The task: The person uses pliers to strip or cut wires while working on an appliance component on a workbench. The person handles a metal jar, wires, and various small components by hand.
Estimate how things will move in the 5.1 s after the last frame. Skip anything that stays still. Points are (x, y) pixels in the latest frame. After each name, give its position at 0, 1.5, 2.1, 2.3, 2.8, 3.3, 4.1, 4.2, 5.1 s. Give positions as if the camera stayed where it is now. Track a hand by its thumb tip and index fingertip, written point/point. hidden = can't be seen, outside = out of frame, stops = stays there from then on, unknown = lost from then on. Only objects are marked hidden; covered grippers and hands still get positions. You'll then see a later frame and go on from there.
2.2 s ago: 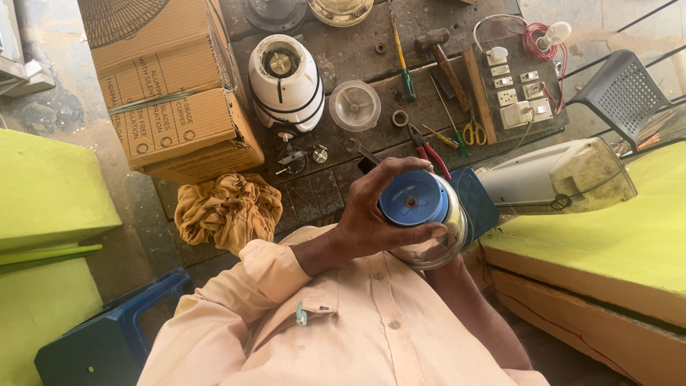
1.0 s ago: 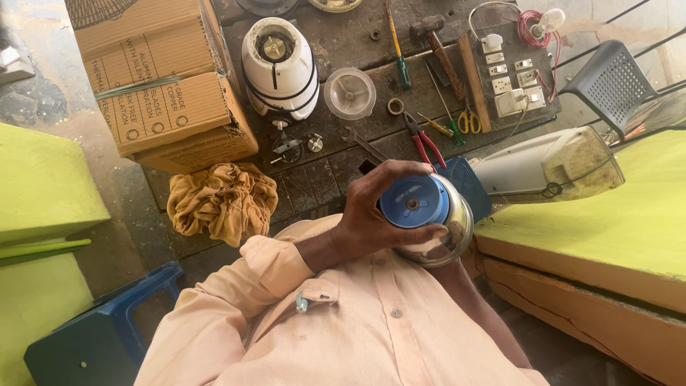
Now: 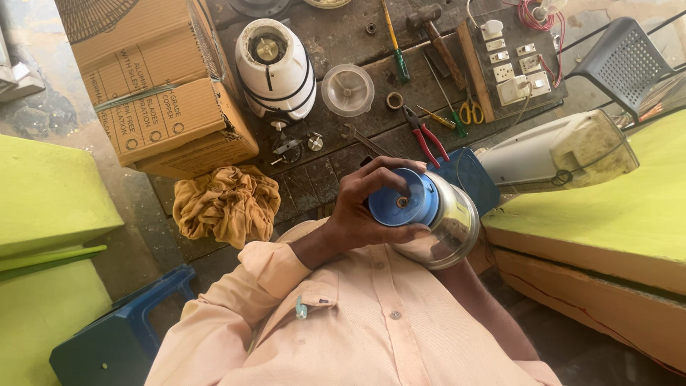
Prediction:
steel mixer jar with blue base: (424, 216) (370, 170) (374, 175) (378, 180) (378, 182) (382, 186) (417, 208) (420, 219) (426, 215)
metal mixer blade assembly: hidden (461, 217) (430, 204) (394, 185) hidden hidden hidden hidden hidden
left hand: (423, 237)/(407, 196) (299, 123)/(343, 125) (306, 131)/(344, 133) (310, 132)/(353, 138) (310, 135)/(350, 141) (310, 141)/(349, 145) (413, 237)/(371, 172) (418, 247)/(372, 175) (435, 260)/(406, 197)
right hand: (421, 186)/(396, 171) (458, 225)/(445, 202) (411, 220)/(426, 180) (391, 205)/(398, 168) (382, 200)/(381, 176) (384, 207)/(384, 185) (381, 207)/(377, 182) (381, 207)/(377, 182) (385, 207)/(381, 178)

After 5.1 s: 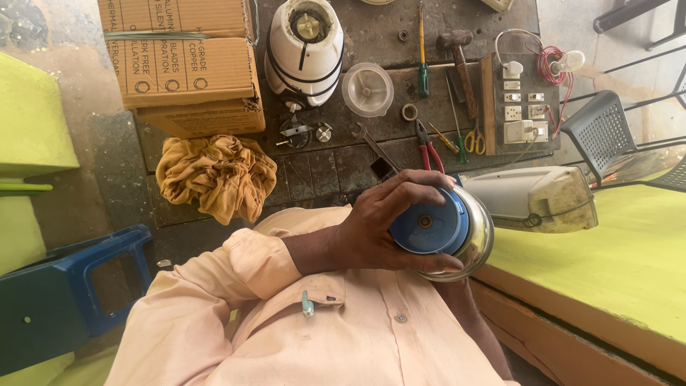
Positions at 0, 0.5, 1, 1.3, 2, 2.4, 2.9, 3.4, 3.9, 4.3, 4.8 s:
steel mixer jar with blue base: (443, 227) (437, 227) (421, 203) (390, 169) (391, 180) (390, 182) (397, 188) (435, 210) (430, 212) (420, 206) (415, 214)
left hand: (448, 273)/(442, 204) (443, 266)/(419, 216) (393, 165)/(389, 147) (340, 96)/(377, 112) (353, 113)/(384, 129) (348, 119)/(378, 134) (373, 169)/(368, 137) (422, 230)/(402, 178) (434, 253)/(414, 194) (438, 243)/(422, 173) (427, 239)/(416, 159)
right hand: (397, 209)/(399, 181) (405, 214)/(405, 183) (408, 216)/(414, 178) (426, 237)/(440, 191) (403, 211)/(396, 170) (385, 203)/(379, 184) (387, 199)/(385, 185) (386, 207)/(393, 181) (408, 207)/(405, 178) (416, 199)/(408, 170) (413, 202)/(400, 181)

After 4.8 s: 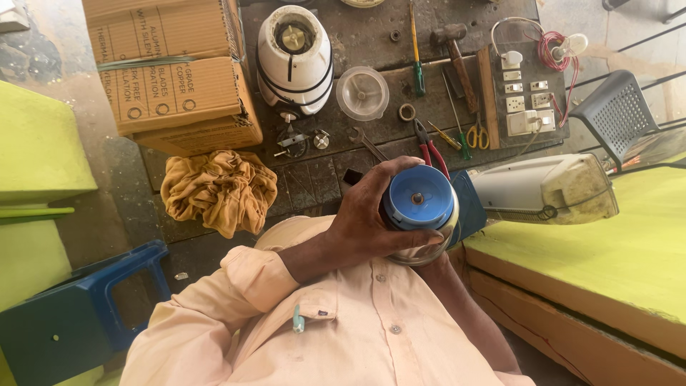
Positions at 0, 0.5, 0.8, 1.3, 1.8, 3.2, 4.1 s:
steel mixer jar with blue base: (422, 212) (420, 217) (416, 216) (408, 215) (396, 203) (352, 189) (353, 197)
metal mixer blade assembly: hidden hidden hidden hidden hidden (421, 188) (382, 167)
left hand: (435, 243)/(415, 159) (435, 250)/(415, 164) (430, 240)/(413, 168) (424, 232)/(400, 164) (400, 212)/(375, 156) (310, 151)/(332, 150) (313, 172)/(334, 178)
right hand: (419, 198)/(404, 176) (414, 206)/(399, 179) (381, 221)/(384, 187) (418, 204)/(396, 182) (419, 210)/(398, 189) (423, 196)/(419, 184) (384, 167)/(378, 169)

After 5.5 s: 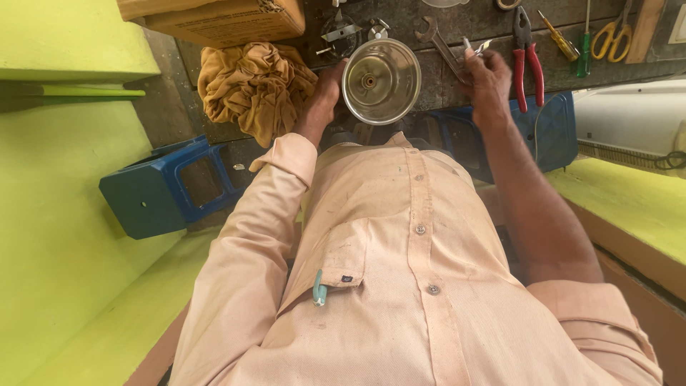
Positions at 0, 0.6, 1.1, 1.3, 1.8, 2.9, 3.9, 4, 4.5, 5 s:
steel mixer jar with blue base: (381, 81) (385, 80) (379, 82) (379, 80) (384, 71) (346, 63) stops
metal mixer blade assembly: (476, 50) (478, 37) (473, 30) (475, 31) (456, 24) stops
left hand: (345, 59)/(354, 68) (345, 63)/(350, 72) (332, 77)/(343, 82) (329, 78)/(341, 82) (339, 80)/(353, 81) (271, 90)/(259, 69) (289, 32)/(287, 29) (286, 24)/(283, 22) (323, 144)/(325, 140) (365, 190)/(368, 187)
right hand: (469, 53)/(470, 56) (471, 43)/(486, 26) (466, 40)/(479, 17) (467, 45)/(483, 17) (408, 64)/(401, 42) (451, 108)/(451, 103) (415, 203)/(413, 200) (410, 208)/(409, 208) (383, 224)/(373, 225) (355, 252)/(341, 248)

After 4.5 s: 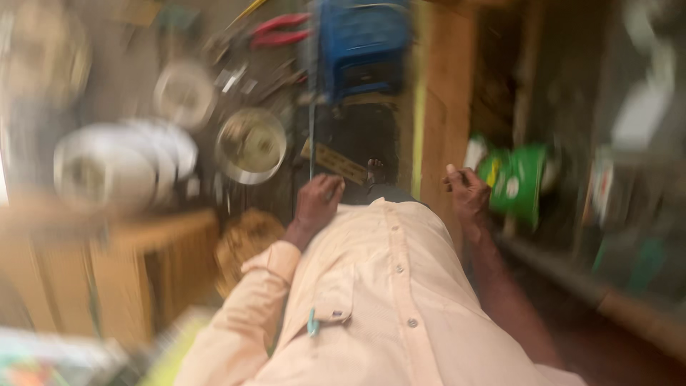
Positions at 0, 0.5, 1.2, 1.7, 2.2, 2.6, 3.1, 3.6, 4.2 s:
left hand: (341, 185)/(341, 181) (402, 169)/(401, 165) (568, 146)/(566, 142) outside (620, 168)/(623, 164) (675, 184)/(677, 170) outside outside outside
right hand: (449, 168)/(448, 178) (473, 208)/(463, 219) (520, 227)/(504, 229) (535, 220)/(522, 217) (622, 201)/(610, 198) (677, 176)/(663, 175) outside outside outside

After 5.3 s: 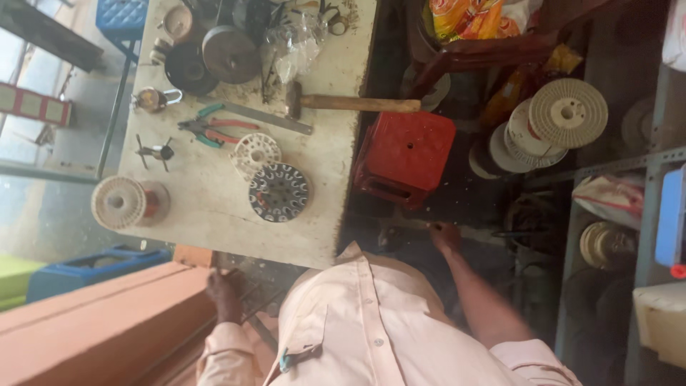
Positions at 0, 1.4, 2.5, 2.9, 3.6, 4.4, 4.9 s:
round plastic tub of green packets: hidden hidden hidden hidden outside (508, 79) (507, 81)
left hand: (212, 264)/(218, 262) (413, 102)/(404, 73) (450, 78)/(427, 60) (456, 62)/(430, 49) (459, 62)/(430, 54) (467, 114)/(477, 75) (468, 115)/(474, 74)
right hand: (425, 220)/(429, 221) (507, 126)/(506, 129) (397, 48)/(399, 54) (394, 39)/(395, 45) outside (525, 42)/(491, 44) (534, 61)/(512, 61)

